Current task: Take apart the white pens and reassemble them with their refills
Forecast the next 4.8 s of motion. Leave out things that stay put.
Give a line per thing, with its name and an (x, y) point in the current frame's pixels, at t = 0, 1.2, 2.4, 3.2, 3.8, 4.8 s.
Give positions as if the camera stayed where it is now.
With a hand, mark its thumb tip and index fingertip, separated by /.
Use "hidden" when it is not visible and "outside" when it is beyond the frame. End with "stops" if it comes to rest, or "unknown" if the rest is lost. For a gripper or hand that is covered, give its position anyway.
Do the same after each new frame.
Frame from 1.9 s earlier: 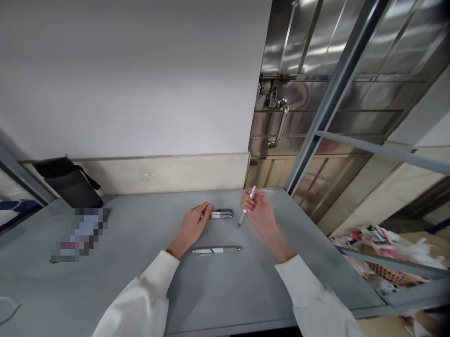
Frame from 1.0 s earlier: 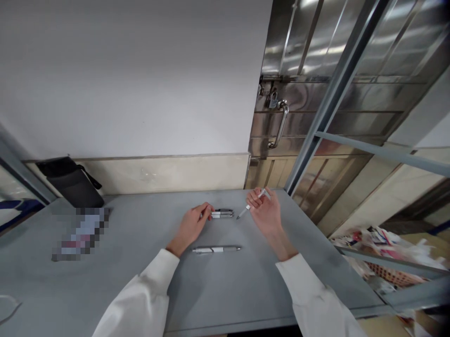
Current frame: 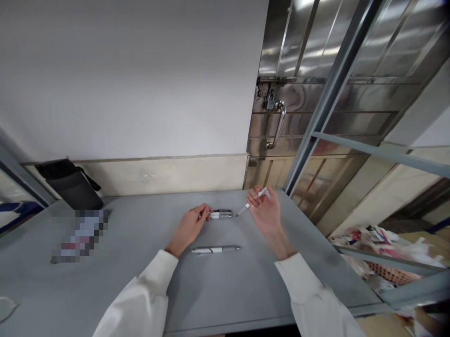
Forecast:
white pen with grey grip: (251, 202) (251, 202) (245, 202) (218, 207) (213, 227) (213, 246)
left hand: (209, 208)/(212, 216) (210, 209)/(214, 216) (211, 210)/(215, 208) (208, 206)/(209, 205) (205, 229)/(206, 228) (204, 249)/(204, 245)
right hand: (266, 186)/(264, 194) (267, 186)/(265, 194) (246, 194)/(248, 192) (234, 203)/(231, 207) (226, 228)/(224, 230) (222, 247)/(223, 245)

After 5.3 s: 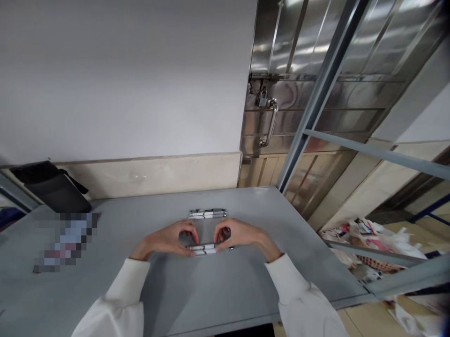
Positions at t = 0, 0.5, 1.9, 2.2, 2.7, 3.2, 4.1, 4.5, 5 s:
left hand: (195, 255)/(198, 244) (198, 221)/(199, 220) (198, 212)/(201, 218) (195, 210)/(198, 220) (196, 211)/(195, 225) (194, 209)/(195, 221) stops
right hand: (217, 252)/(217, 245) (221, 214)/(221, 219) (220, 211)/(219, 215) (222, 209)/(220, 216) (225, 209)/(219, 215) (218, 210)/(217, 212) (216, 212)/(213, 212) (216, 212)/(214, 212) (220, 209)/(217, 208)

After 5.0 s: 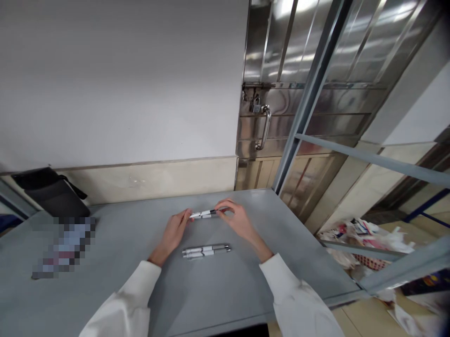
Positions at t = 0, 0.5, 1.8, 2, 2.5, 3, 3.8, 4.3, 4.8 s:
white pen with grey grip: (202, 213) (202, 209) (195, 206) (195, 208) (198, 210) stops
thin black pen refill: (214, 212) (215, 205) (220, 201) (225, 192) (223, 195) (223, 199) (220, 196) (220, 197) (222, 203)
grey pen grip section: (222, 211) (227, 202) hidden hidden hidden hidden hidden hidden hidden
left hand: (191, 211)/(193, 222) (195, 212)/(197, 214) (189, 210)/(192, 211) (190, 211)/(192, 211) stops
right hand: (217, 210)/(214, 210) (223, 205)/(220, 204) (233, 197)/(230, 206) (236, 195)/(233, 200) (232, 198)/(231, 197) (237, 194)/(236, 208) (232, 197)/(230, 201) (235, 196)/(232, 206) (236, 194)/(238, 212)

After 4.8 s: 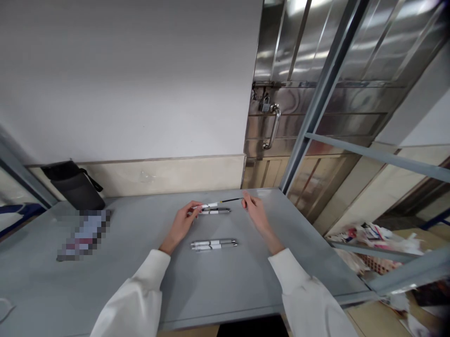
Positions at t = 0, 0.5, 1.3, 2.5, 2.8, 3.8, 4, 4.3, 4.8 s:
grey pen grip section: hidden hidden hidden (240, 196) (240, 196) (227, 209) (226, 208) hidden hidden
right hand: (245, 191)/(246, 209) (246, 191)/(247, 208) (235, 198)/(235, 209) (238, 196)/(237, 194) (237, 196)/(236, 195) (229, 202)/(227, 204) stops

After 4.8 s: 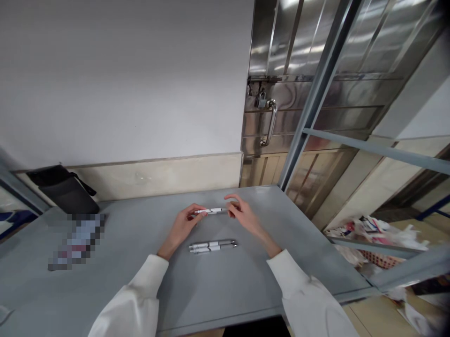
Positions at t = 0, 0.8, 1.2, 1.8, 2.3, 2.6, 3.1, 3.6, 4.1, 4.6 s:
white pen with grey grip: (212, 211) (212, 210) (206, 211) (231, 210) (241, 206) (242, 206) (243, 205) stops
right hand: (227, 205)/(224, 201) (225, 205)/(222, 207) (217, 214)/(213, 209) (235, 192)/(231, 198) (256, 188)/(256, 200) (255, 188)/(253, 195) (255, 187)/(254, 192) stops

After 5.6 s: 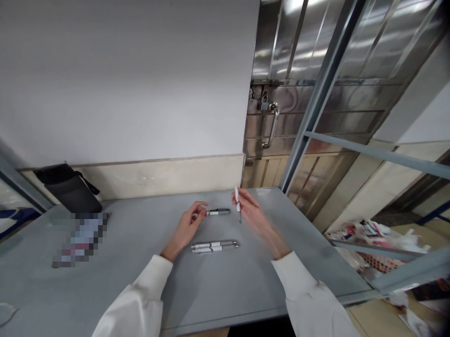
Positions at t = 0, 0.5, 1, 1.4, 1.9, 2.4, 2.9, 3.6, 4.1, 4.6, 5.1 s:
white pen with grey grip: (238, 204) (218, 220) (213, 208) (214, 207) (213, 230) (213, 240) stops
left hand: (206, 210)/(209, 206) (216, 221)/(218, 217) (200, 206)/(201, 205) (202, 209)/(203, 207) (202, 230)/(203, 231) (200, 240)/(201, 239) (201, 216)/(205, 213) (203, 218)/(205, 214) (203, 218)/(205, 215) (205, 221)/(206, 217) (205, 216)/(207, 213)
right hand: (239, 197)/(238, 194) (223, 215)/(218, 218) (228, 208)/(225, 208) (229, 206)/(226, 206) (225, 229)/(224, 231) (223, 238)/(224, 239) (230, 210)/(228, 215) (233, 207)/(231, 213) stops

